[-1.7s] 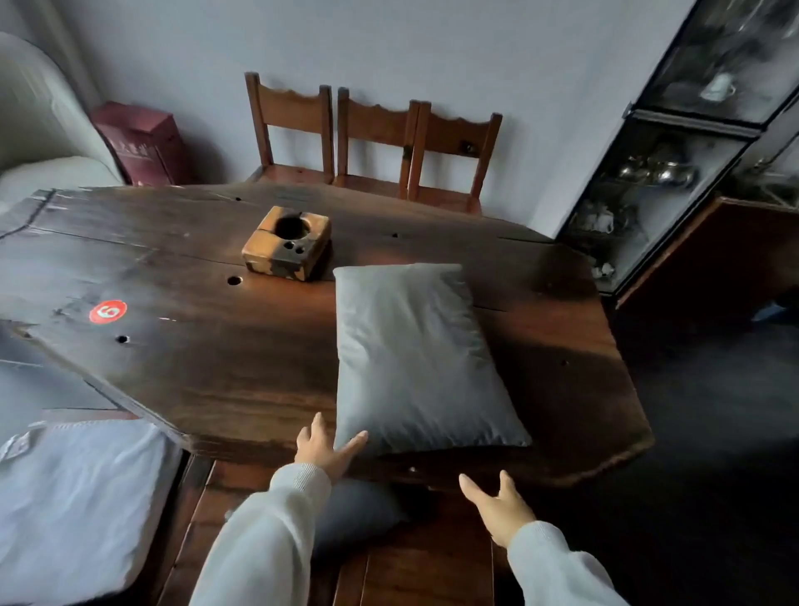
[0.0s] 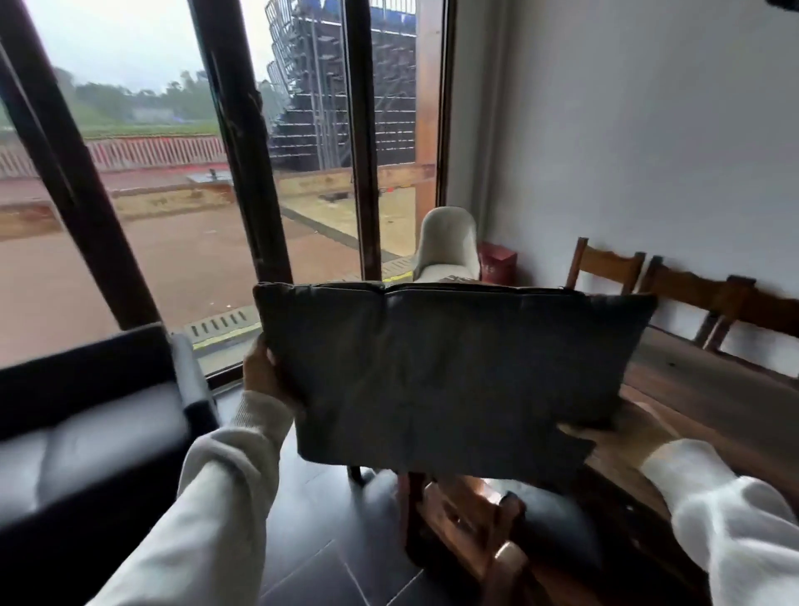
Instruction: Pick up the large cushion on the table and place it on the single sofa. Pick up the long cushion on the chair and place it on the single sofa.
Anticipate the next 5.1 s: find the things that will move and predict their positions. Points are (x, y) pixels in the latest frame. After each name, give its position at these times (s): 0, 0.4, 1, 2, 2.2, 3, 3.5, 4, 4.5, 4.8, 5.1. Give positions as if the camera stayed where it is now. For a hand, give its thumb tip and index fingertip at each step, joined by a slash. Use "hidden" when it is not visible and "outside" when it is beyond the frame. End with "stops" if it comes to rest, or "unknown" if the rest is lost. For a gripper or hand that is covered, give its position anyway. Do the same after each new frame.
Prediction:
large grey cushion: hidden hidden outside (71, 357) (91, 373) (103, 376) (63, 382) stops

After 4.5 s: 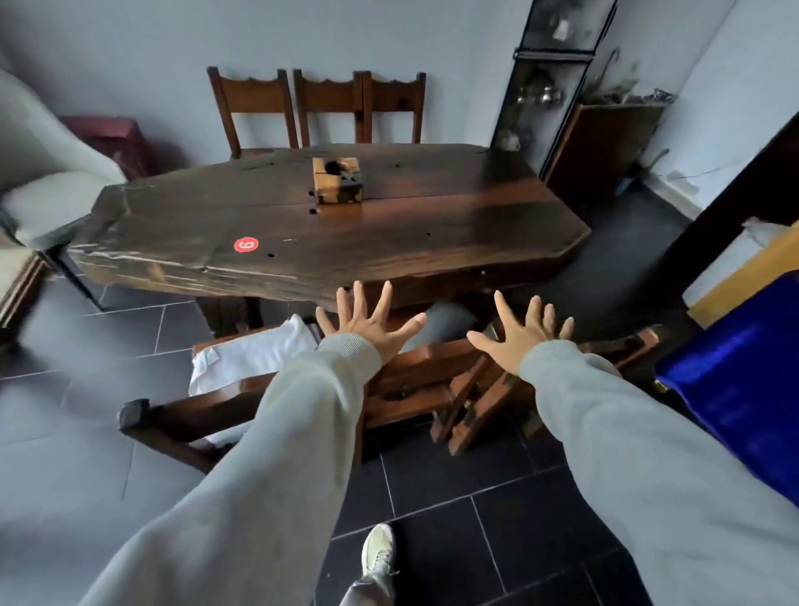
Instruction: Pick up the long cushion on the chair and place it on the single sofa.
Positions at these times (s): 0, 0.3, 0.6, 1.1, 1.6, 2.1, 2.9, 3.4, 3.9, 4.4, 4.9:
long grey cushion: (439, 325) (439, 325) (439, 325) (429, 335) (407, 330) (218, 294) hidden hidden outside outside hidden
left hand: (424, 319)/(388, 283) (428, 308)/(411, 281) (395, 309)/(396, 289) (404, 329)/(383, 355) (369, 314)/(347, 336) (51, 286)/outside unknown
right hand: (472, 330)/(501, 294) (471, 292)/(496, 271) (465, 282)/(492, 278) (448, 307)/(470, 306) (422, 303)/(444, 317) (239, 230)/(270, 249) unknown

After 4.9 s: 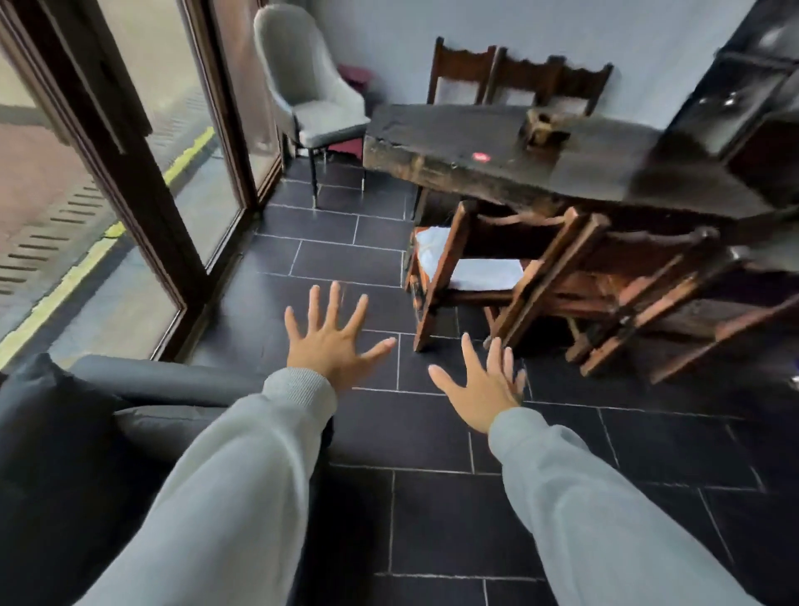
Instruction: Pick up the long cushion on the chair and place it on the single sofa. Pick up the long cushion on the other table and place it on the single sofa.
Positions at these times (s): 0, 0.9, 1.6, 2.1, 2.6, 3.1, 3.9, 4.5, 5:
left hand: (394, 338)/(366, 291) outside outside outside outside outside outside unknown

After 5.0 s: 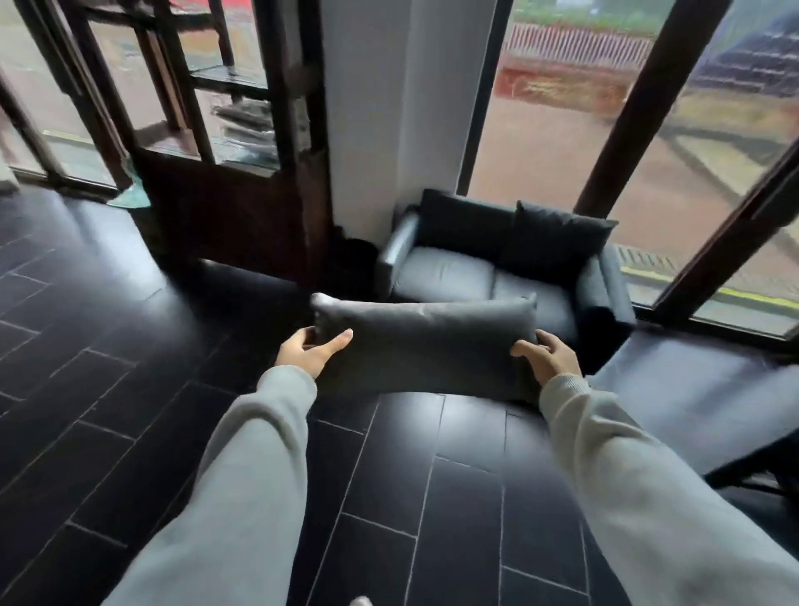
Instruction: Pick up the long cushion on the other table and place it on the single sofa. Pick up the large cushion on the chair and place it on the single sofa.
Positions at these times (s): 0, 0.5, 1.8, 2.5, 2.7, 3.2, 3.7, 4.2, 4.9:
long grey cushion: (424, 347) (489, 280) (442, 209) (416, 246) stops
left hand: (352, 329)/(331, 331) (442, 257)/(426, 253) (419, 213)/(415, 225) (408, 261)/(407, 265) (402, 262)/(401, 264) (400, 260)/(388, 273) (349, 233)/(319, 244) (225, 291)/(155, 331) outside
right hand: (509, 350)/(519, 334) (547, 276)/(565, 290) (460, 195)/(467, 202) (419, 232)/(422, 237) (417, 233)/(419, 235) (419, 242)/(422, 230) (339, 226)/(323, 222) (212, 281)/(150, 263) outside

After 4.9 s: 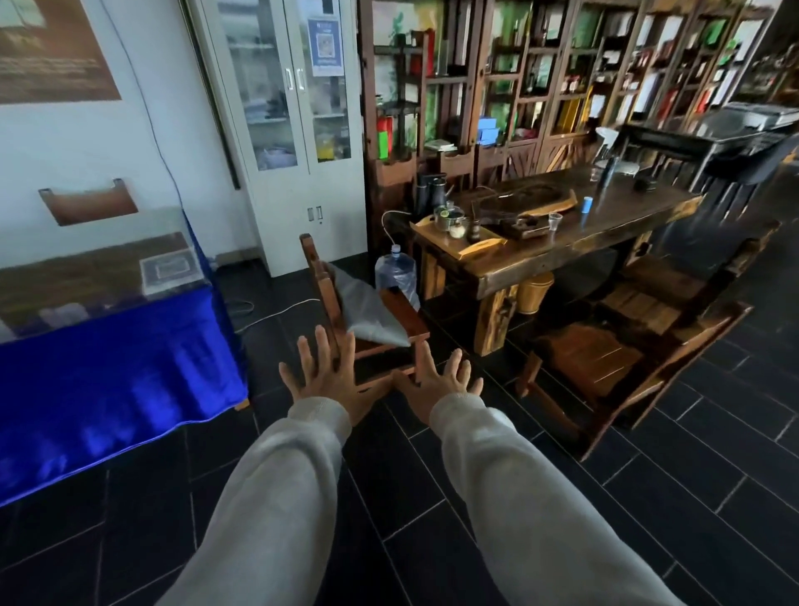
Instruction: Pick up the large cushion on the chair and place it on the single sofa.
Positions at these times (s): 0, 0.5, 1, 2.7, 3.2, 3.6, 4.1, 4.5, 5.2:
large grey cushion: (366, 310) (366, 310) (366, 310) (403, 348) (402, 478) outside hidden hidden hidden
left hand: (395, 375)/(345, 330) (345, 290)/(323, 264) (350, 261)/(337, 251) (383, 283)/(399, 281) unknown
right hand: (395, 369)/(426, 341) (361, 297)/(384, 293) (366, 276)/(382, 278) (360, 351)/(383, 385) unknown

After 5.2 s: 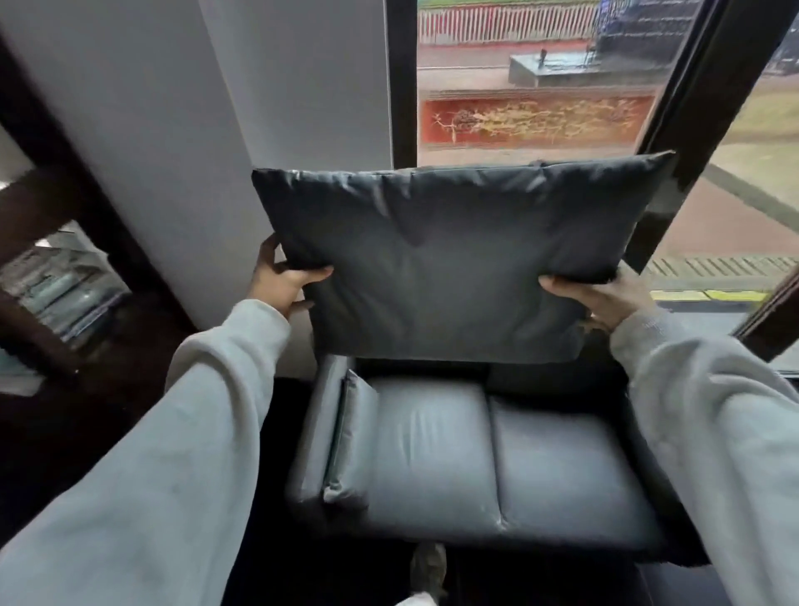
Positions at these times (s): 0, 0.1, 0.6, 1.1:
large grey cushion: (449, 265) (438, 253) (422, 305) (432, 322)
left hand: (332, 273)/(295, 234) (343, 265)/(313, 235) (367, 307)/(352, 292) (376, 336)/(360, 322)
right hand: (542, 278)/(563, 253) (505, 260)/(537, 235) (464, 304)/(479, 300) (468, 321)/(490, 315)

